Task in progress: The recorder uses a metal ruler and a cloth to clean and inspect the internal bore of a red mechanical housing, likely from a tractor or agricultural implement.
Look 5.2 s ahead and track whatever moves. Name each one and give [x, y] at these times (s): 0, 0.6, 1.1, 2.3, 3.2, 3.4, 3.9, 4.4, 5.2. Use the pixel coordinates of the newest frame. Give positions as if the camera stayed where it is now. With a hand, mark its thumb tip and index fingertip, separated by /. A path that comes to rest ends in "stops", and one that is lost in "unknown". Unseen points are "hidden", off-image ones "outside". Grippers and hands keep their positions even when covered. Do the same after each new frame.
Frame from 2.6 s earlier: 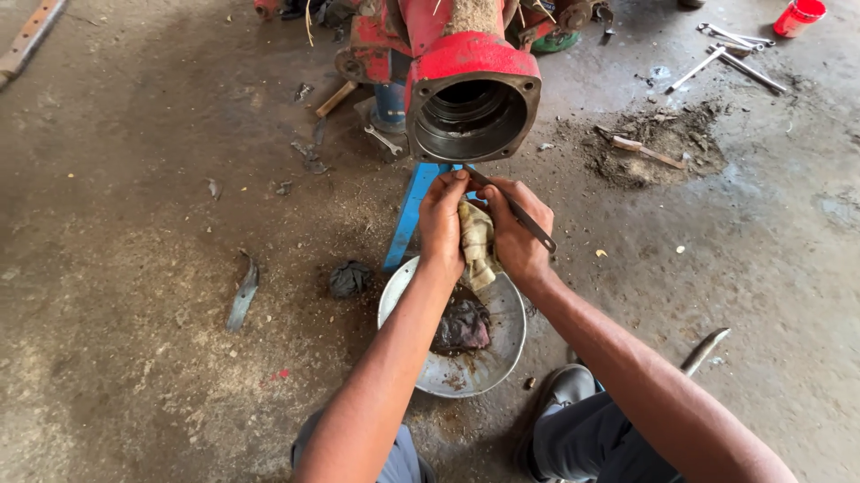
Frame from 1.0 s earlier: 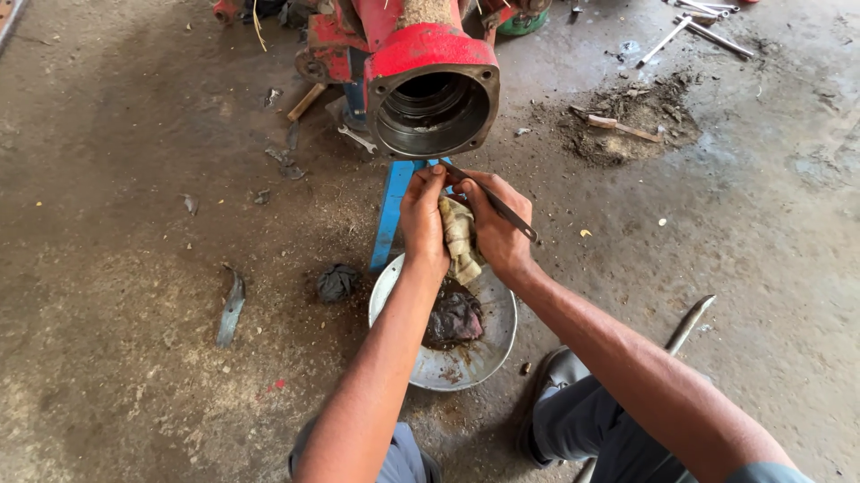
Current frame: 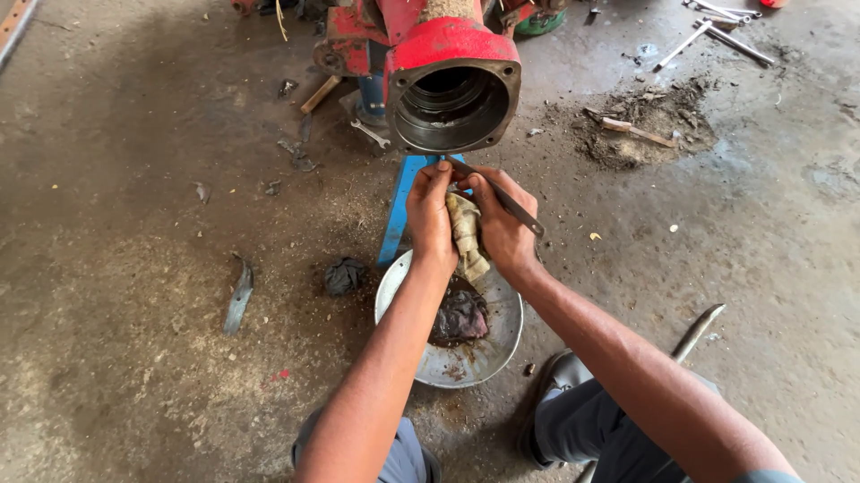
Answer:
flat metal ruler: [493, 193] [492, 196] [488, 195] [480, 198] [475, 197] [480, 198] stops
right hand: [473, 179]/[468, 169] [471, 179]/[468, 171] [467, 180]/[462, 171] [459, 180]/[453, 169] [453, 181]/[447, 169] [458, 180]/[451, 167] [462, 179]/[455, 167] stops

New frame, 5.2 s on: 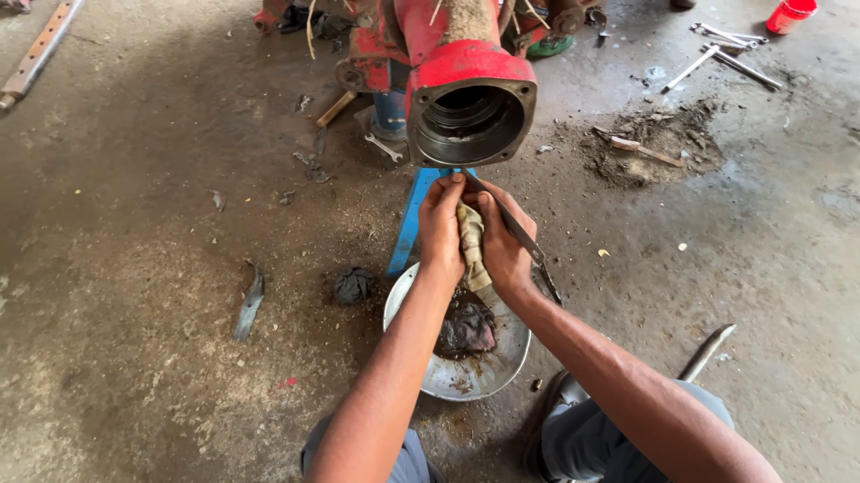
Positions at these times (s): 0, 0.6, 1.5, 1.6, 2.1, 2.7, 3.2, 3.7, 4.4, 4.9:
flat metal ruler: [503, 213] [497, 213] [465, 208] [456, 201] [448, 202] [504, 208] [502, 208] [507, 206] [523, 194] [520, 175]
stained yellowish cloth: [472, 244] [470, 245] [441, 243] [430, 240] [426, 237] [472, 255] [488, 251] [489, 251] [491, 262] [480, 257]
left hand: [457, 176]/[461, 185] [450, 177]/[454, 184] [413, 176]/[418, 186] [400, 175]/[407, 184] [397, 167]/[403, 173] [486, 190]/[485, 198] [499, 184]/[498, 193] [500, 187]/[501, 193] [506, 191]/[514, 195] [480, 181]/[490, 185]
right hand: [484, 196]/[476, 181] [478, 196]/[472, 180] [442, 191]/[433, 177] [432, 192]/[424, 181] [498, 187]/[475, 181] [510, 196]/[500, 199] [504, 193]/[501, 207] [511, 190]/[502, 205] [522, 179]/[523, 186] [518, 156]/[515, 167]

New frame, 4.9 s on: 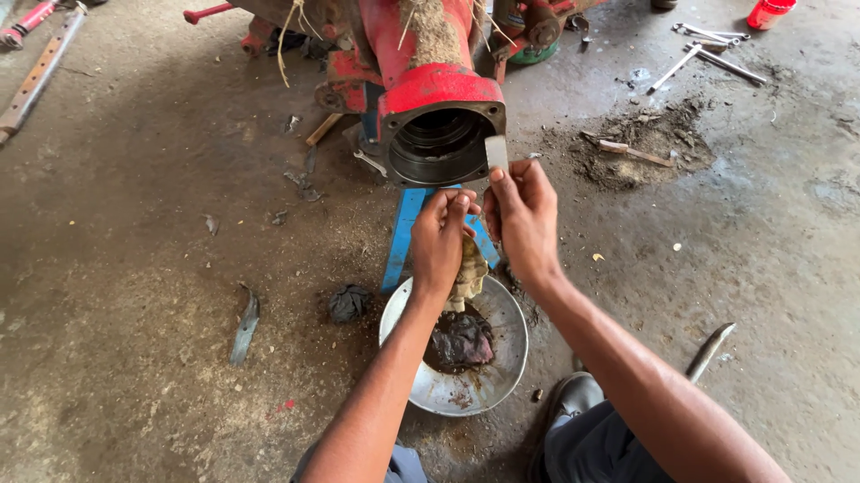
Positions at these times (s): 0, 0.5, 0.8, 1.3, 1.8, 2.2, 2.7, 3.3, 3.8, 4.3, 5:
flat metal ruler: [501, 188] [511, 167] [517, 167] [497, 148] [517, 147] [527, 147] [526, 152] [508, 163] [533, 152] [503, 161] [487, 164]
stained yellowish cloth: [468, 271] [462, 269] [460, 270] [449, 271] [481, 241] [528, 227] [526, 223] [517, 230] [536, 225] [517, 233] [522, 250]
left hand: [463, 195]/[474, 198] [455, 197]/[466, 196] [451, 196]/[462, 195] [436, 199]/[446, 197] [459, 159]/[471, 152] [495, 137]/[502, 139] [493, 143]/[501, 154] [475, 149]/[482, 158] [501, 141]/[509, 149] [474, 151]/[485, 155] [453, 153]/[499, 136]
right hand: [498, 169]/[497, 180] [506, 145]/[507, 158] [511, 149]/[512, 157] [481, 141]/[490, 146] [503, 138]/[513, 136] [518, 137]/[527, 128] [515, 142]/[524, 137] [491, 147]/[508, 147] [522, 141]/[530, 141] [494, 147]/[507, 146] [470, 144]/[487, 144]

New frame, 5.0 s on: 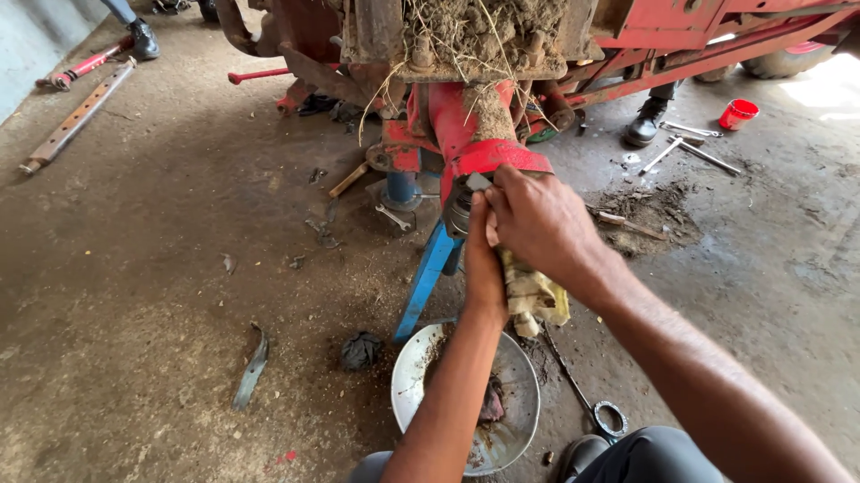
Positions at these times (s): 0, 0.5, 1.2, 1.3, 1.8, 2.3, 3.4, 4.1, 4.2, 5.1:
flat metal ruler: [503, 211] [464, 228] [456, 226] [456, 225] [463, 223] [468, 217] [483, 295] [506, 312] [501, 286] [486, 270]
stained yellowish cloth: [529, 291] [460, 293] [457, 282] [459, 282] [466, 283] [474, 284] [467, 287] [474, 287] [467, 284] [470, 291]
left hand: [473, 199]/[513, 188] [445, 207]/[457, 220] [440, 201]/[449, 217] [439, 200]/[447, 220] [445, 198]/[452, 214] [448, 195]/[455, 223] [456, 244]/[456, 242] [463, 260]/[462, 254] [450, 257]/[450, 251] [457, 248]/[458, 253]
right hand: [490, 191]/[504, 193] [461, 209]/[461, 212] [454, 205]/[455, 210] [454, 204]/[455, 212] [461, 202]/[467, 208] [464, 195]/[470, 196] [489, 308]/[471, 304] [488, 289]/[481, 293] [495, 271]/[487, 269] [486, 278]/[484, 260]

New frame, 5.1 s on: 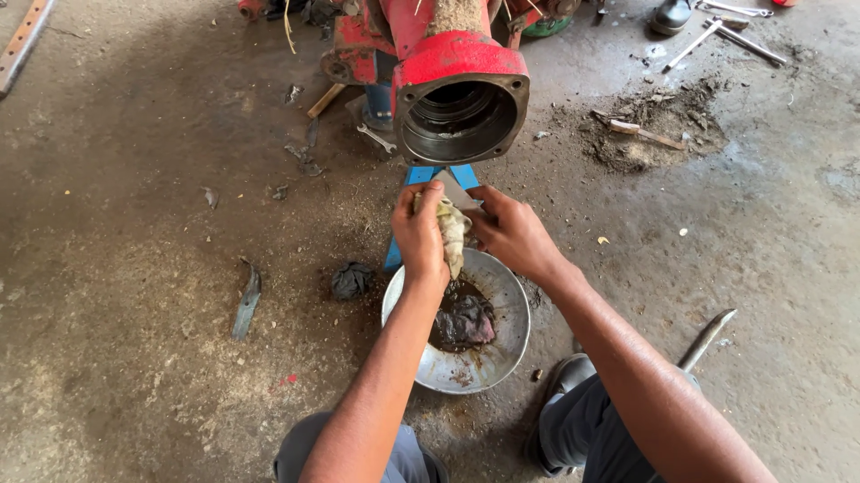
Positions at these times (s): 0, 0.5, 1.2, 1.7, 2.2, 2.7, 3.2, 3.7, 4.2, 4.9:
flat metal ruler: [470, 207] [467, 199] [469, 194] [453, 203] [464, 206] [481, 202] [506, 190] [507, 186] [524, 165] [547, 244]
stained yellowish cloth: [451, 232] [447, 229] [444, 224] [449, 235] [460, 225] [478, 218] [498, 206] [498, 213] [504, 215] [482, 269]
left hand: [435, 184]/[437, 190] [416, 181]/[422, 190] [409, 182]/[415, 188] [430, 188]/[434, 190] [456, 190]/[462, 188] [479, 187]/[479, 183] [512, 202]/[498, 163] [514, 210]/[493, 168] [518, 213]/[507, 171] [458, 261]/[429, 215]
right hand: [470, 216]/[469, 194] [472, 218]/[467, 183] [471, 215]/[472, 184] [466, 213]/[457, 218] [469, 217]/[465, 217] [480, 209]/[478, 219] [506, 203]/[496, 210] [510, 194]/[501, 209] [530, 168]/[523, 185] [556, 260]/[540, 265]

